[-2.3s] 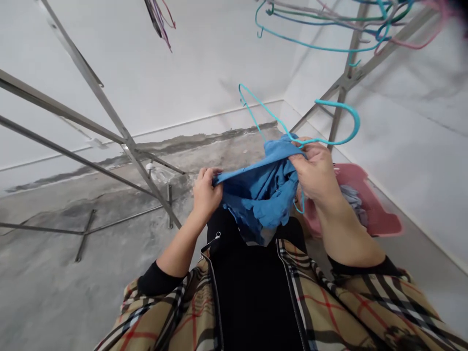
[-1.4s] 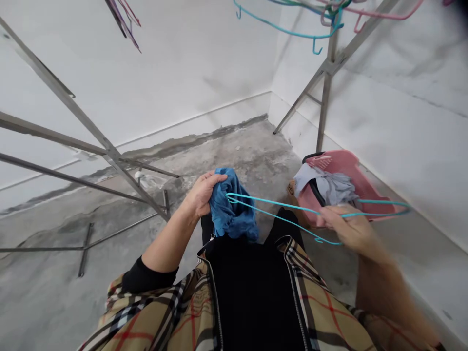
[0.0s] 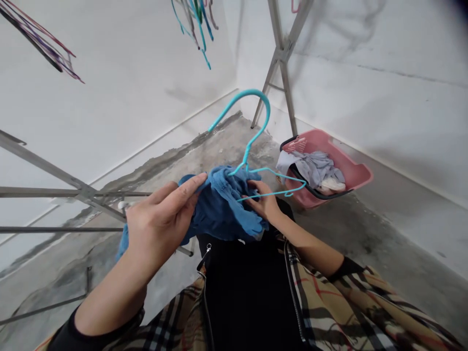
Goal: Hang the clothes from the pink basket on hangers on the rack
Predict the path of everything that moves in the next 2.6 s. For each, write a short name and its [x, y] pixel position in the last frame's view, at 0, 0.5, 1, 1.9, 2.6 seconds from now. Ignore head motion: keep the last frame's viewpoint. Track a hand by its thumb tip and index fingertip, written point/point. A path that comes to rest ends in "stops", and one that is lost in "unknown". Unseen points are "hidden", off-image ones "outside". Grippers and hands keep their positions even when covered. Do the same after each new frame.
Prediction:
blue dress: [218, 207] [214, 211] [210, 207] [233, 207] [238, 210]
turquoise hanger: [244, 172] [196, 177] [164, 173] [193, 183] [218, 173]
left hand: [193, 193]/[201, 175] [164, 201]/[166, 186] [147, 200]/[144, 185] [175, 203]/[180, 198] [137, 191]/[138, 184]
right hand: [244, 198]/[245, 187] [267, 181]/[265, 180] [274, 177]/[269, 175] [255, 185]/[255, 183] [264, 179]/[254, 174]

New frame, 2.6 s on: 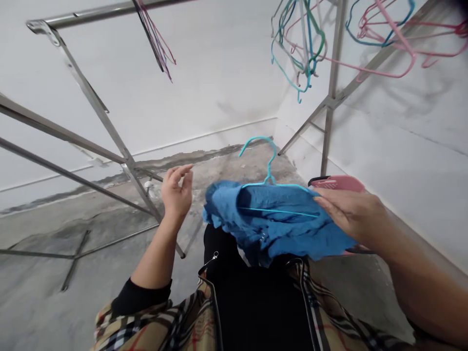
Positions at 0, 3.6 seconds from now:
blue dress: [271, 224] [217, 177]
left hand: [195, 174]/[195, 169] [256, 219]/[252, 218]
right hand: [318, 202]/[305, 195] [352, 194]/[350, 198]

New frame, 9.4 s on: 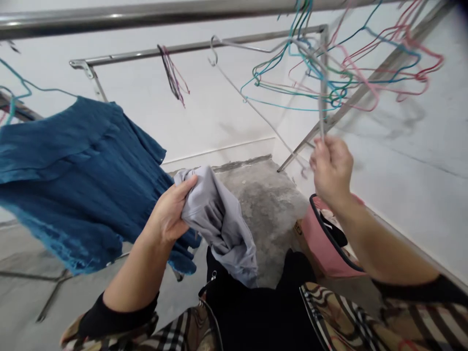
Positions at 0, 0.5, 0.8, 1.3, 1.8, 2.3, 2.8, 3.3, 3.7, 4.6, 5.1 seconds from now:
light grey hooded jacket: hidden [228, 214] [244, 217] [269, 220] [274, 224] [256, 219] [261, 222] [268, 219] [273, 213] [288, 213] [283, 209]
pale grey hanger: hidden [294, 230] [282, 231] [310, 216] [305, 204] [307, 186] [256, 183] [261, 187] [253, 179] [285, 158] [292, 153]

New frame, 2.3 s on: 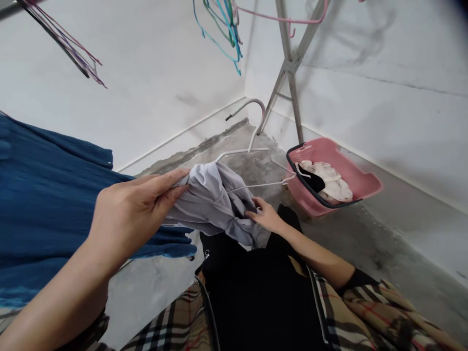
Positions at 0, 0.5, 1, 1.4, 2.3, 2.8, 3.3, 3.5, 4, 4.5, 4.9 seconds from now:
light grey hooded jacket: [216, 203] [223, 203] [227, 200] [226, 194] [238, 191] [230, 189] [237, 196] [244, 200] [224, 192] [227, 193] [231, 197]
pale grey hanger: [247, 156] [207, 163] [212, 167] [194, 162] [218, 126] [222, 118] [214, 154] [226, 157] [189, 148] [209, 158] [216, 153]
left hand: [183, 187]/[189, 168] [157, 199]/[160, 185] [168, 203]/[172, 191] [167, 198]/[169, 191] [165, 185]/[163, 184] [138, 184]/[139, 186] [183, 190]/[190, 178] [182, 193]/[189, 181] [163, 192]/[166, 179] [176, 195]/[180, 183] [185, 189]/[189, 178]
right hand: [250, 210]/[252, 202] [277, 175]/[274, 173] [276, 170]/[270, 172] [274, 170]/[267, 154] [279, 128]/[276, 129] [285, 128]/[281, 127] [273, 130]/[269, 143] [294, 104]/[285, 121] [287, 151]/[287, 157] [293, 127]/[286, 131] [267, 138]/[249, 148]

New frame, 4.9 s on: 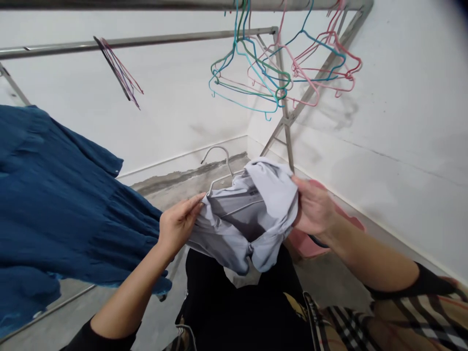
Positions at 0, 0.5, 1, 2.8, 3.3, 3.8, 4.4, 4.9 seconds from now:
light grey hooded jacket: [245, 216] [235, 213] [218, 206] hidden [131, 208] stops
pale grey hanger: [232, 177] [211, 171] [120, 111] hidden hidden hidden hidden hidden
black garment with white lace collar: [305, 222] [305, 222] [305, 222] hidden hidden [313, 208] [350, 194] [373, 124]
left hand: [200, 205]/[204, 195] [182, 202]/[186, 193] [162, 182]/[140, 166] unknown
right hand: [285, 173]/[267, 178] [295, 180]/[292, 170] [249, 134]/[279, 154] unknown

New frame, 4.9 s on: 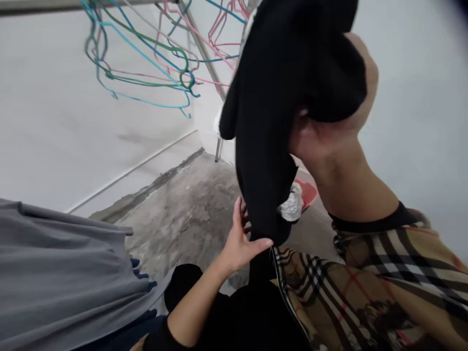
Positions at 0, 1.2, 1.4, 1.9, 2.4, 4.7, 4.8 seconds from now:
black garment with white lace collar: [282, 107] [103, 210] [129, 203] [142, 199] [157, 246] hidden [98, 324]
left hand: [266, 237]/[242, 201] [205, 249]/[148, 253] [155, 228]/[139, 213] [187, 223]/[135, 213] [124, 220]/[152, 221] unknown
right hand: [319, 29]/[280, 45] outside [47, 139]/[37, 150] [113, 139]/[93, 151] [168, 166]/[169, 156] [192, 122]/[187, 114] [181, 111]/[180, 99]

